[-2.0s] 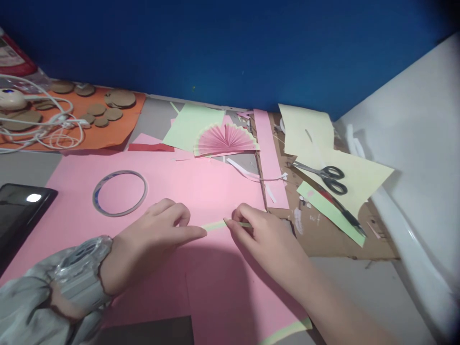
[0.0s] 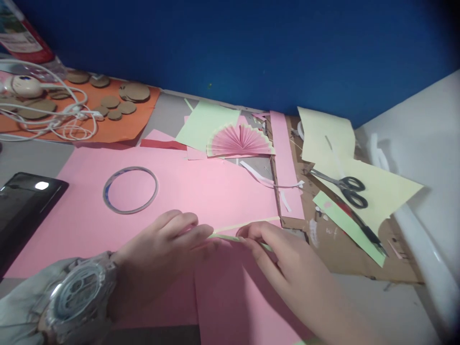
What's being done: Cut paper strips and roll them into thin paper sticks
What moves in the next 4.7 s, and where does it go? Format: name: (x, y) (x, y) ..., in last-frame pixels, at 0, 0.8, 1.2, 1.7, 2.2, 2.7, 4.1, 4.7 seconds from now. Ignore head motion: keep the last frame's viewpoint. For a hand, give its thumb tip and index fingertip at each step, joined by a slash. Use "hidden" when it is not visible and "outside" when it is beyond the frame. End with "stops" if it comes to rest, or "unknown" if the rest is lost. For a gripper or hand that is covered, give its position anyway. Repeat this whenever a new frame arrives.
thin light green paper strip: (236, 239) (235, 237) (236, 243) (235, 248) (237, 247) (236, 246) (235, 269) (228, 253)
left hand: (205, 242)/(216, 242) (194, 242)/(214, 241) (207, 245)/(211, 236) (208, 246)/(211, 234) (206, 246)/(210, 233) (207, 240)/(203, 233) (212, 243)/(211, 235) (212, 245)/(211, 235)
right hand: (248, 238)/(244, 246) (226, 240)/(230, 237) (228, 240)/(225, 244) (232, 245)/(225, 255) (230, 242)/(227, 255) (231, 241)/(227, 248) (229, 256)/(225, 263) (215, 245)/(220, 253)

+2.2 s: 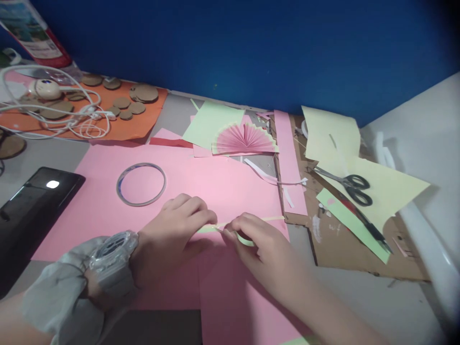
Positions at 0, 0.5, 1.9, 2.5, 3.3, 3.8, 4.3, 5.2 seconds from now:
thin light green paper strip: (241, 239) (240, 238) (239, 259) (233, 244) (232, 255) (233, 258) (232, 255) (226, 254)
left hand: (212, 237)/(215, 225) (212, 232)/(209, 225) (217, 234)/(216, 228) (217, 236)/(216, 228) (214, 238)/(210, 228) (216, 239)/(209, 226) (209, 236)/(207, 236) (199, 226)/(192, 237)
right hand: (234, 233)/(231, 245) (235, 233)/(231, 240) (234, 247)/(230, 253) (220, 236)/(225, 243) (229, 242)/(229, 254) (228, 240)/(221, 251) (228, 240)/(232, 253) (232, 243)/(229, 251)

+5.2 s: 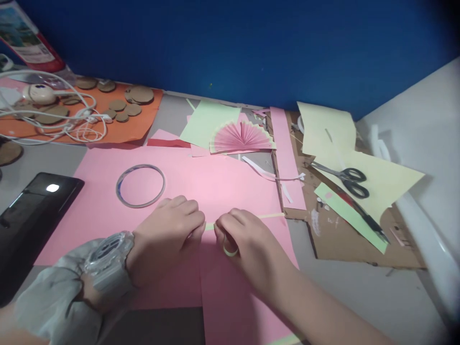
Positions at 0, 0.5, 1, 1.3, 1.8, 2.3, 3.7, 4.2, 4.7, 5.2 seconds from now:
thin light green paper strip: (227, 251) (226, 251) (225, 252) (225, 252) (224, 250) (225, 251) (234, 232) (239, 230) stops
left hand: (199, 225)/(193, 236) (197, 226)/(193, 237) (200, 225)/(195, 235) (210, 222)/(207, 218) (207, 223)/(208, 213) (206, 220)/(209, 220) (207, 221)/(210, 223) (206, 218)/(210, 225) (205, 220)/(213, 229) (207, 222)/(214, 228)
right hand: (233, 240)/(230, 248) (231, 240)/(229, 247) (232, 240)/(227, 247) (231, 239)/(227, 246) (232, 241)/(227, 247) (232, 240)/(226, 246) (225, 231)/(233, 238) (231, 227)/(235, 234) (229, 226)/(235, 235) (229, 223)/(233, 232)

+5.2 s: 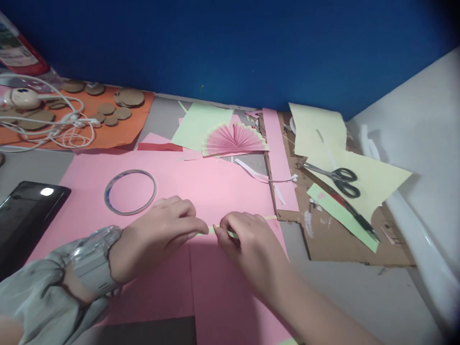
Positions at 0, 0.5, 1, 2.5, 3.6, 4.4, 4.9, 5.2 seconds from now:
left hand: (199, 228)/(207, 234) (195, 228)/(211, 230) (218, 294)/(214, 235) (218, 291)/(214, 234) (221, 284)/(221, 228) stops
right hand: (222, 227)/(226, 237) (221, 228)/(229, 236) (222, 226)/(227, 236) (231, 227)/(238, 236) (229, 227)/(236, 237) (233, 227)/(240, 237) (249, 224)/(252, 233) (256, 228)/(261, 238)

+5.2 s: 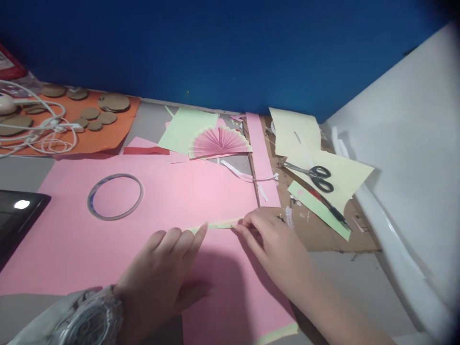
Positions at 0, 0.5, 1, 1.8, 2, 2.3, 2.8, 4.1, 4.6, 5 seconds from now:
thin light green paper strip: (221, 225) (222, 225) (220, 225) (235, 223) stops
left hand: (210, 281)/(209, 229) (207, 279)/(206, 230) (206, 282)/(206, 235) (242, 287)/(236, 221) (241, 288)/(235, 221) (242, 289)/(234, 221) (239, 284)/(236, 221) stops
right hand: (241, 225)/(246, 234) (243, 220)/(249, 231) (241, 220)/(248, 230) (242, 221)/(249, 231) (243, 221)/(249, 231) (248, 221)/(258, 231) (256, 216)/(263, 227) (263, 221)/(252, 218) (250, 221)/(245, 221) (245, 221)/(247, 224)

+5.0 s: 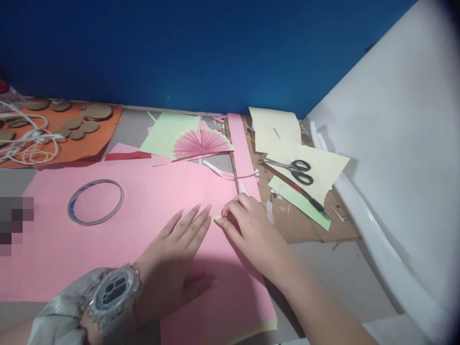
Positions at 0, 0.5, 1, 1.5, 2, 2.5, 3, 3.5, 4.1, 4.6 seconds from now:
thin light green paper strip: (214, 218) (213, 220) (214, 220) (214, 219) (188, 233) (181, 235) stops
pink paper sheet with green edge: (211, 278) (211, 278) (211, 278) (211, 277) (194, 294) (191, 289) (189, 289) (189, 289) (189, 289) (190, 294)
left hand: (215, 277)/(214, 219) (216, 279)/(214, 218) (216, 277)/(212, 218) (213, 277)/(212, 217) (204, 283)/(205, 227) (212, 285)/(206, 223) (211, 283)/(202, 220) unknown
right hand: (223, 218)/(225, 220) (227, 214)/(234, 219) (233, 210)/(242, 219) (236, 210)/(244, 219) (236, 213)/(234, 220) (223, 220)/(225, 225) (224, 218)/(226, 225) (224, 217)/(225, 225) (223, 217)/(226, 225) (214, 253)/(210, 223)

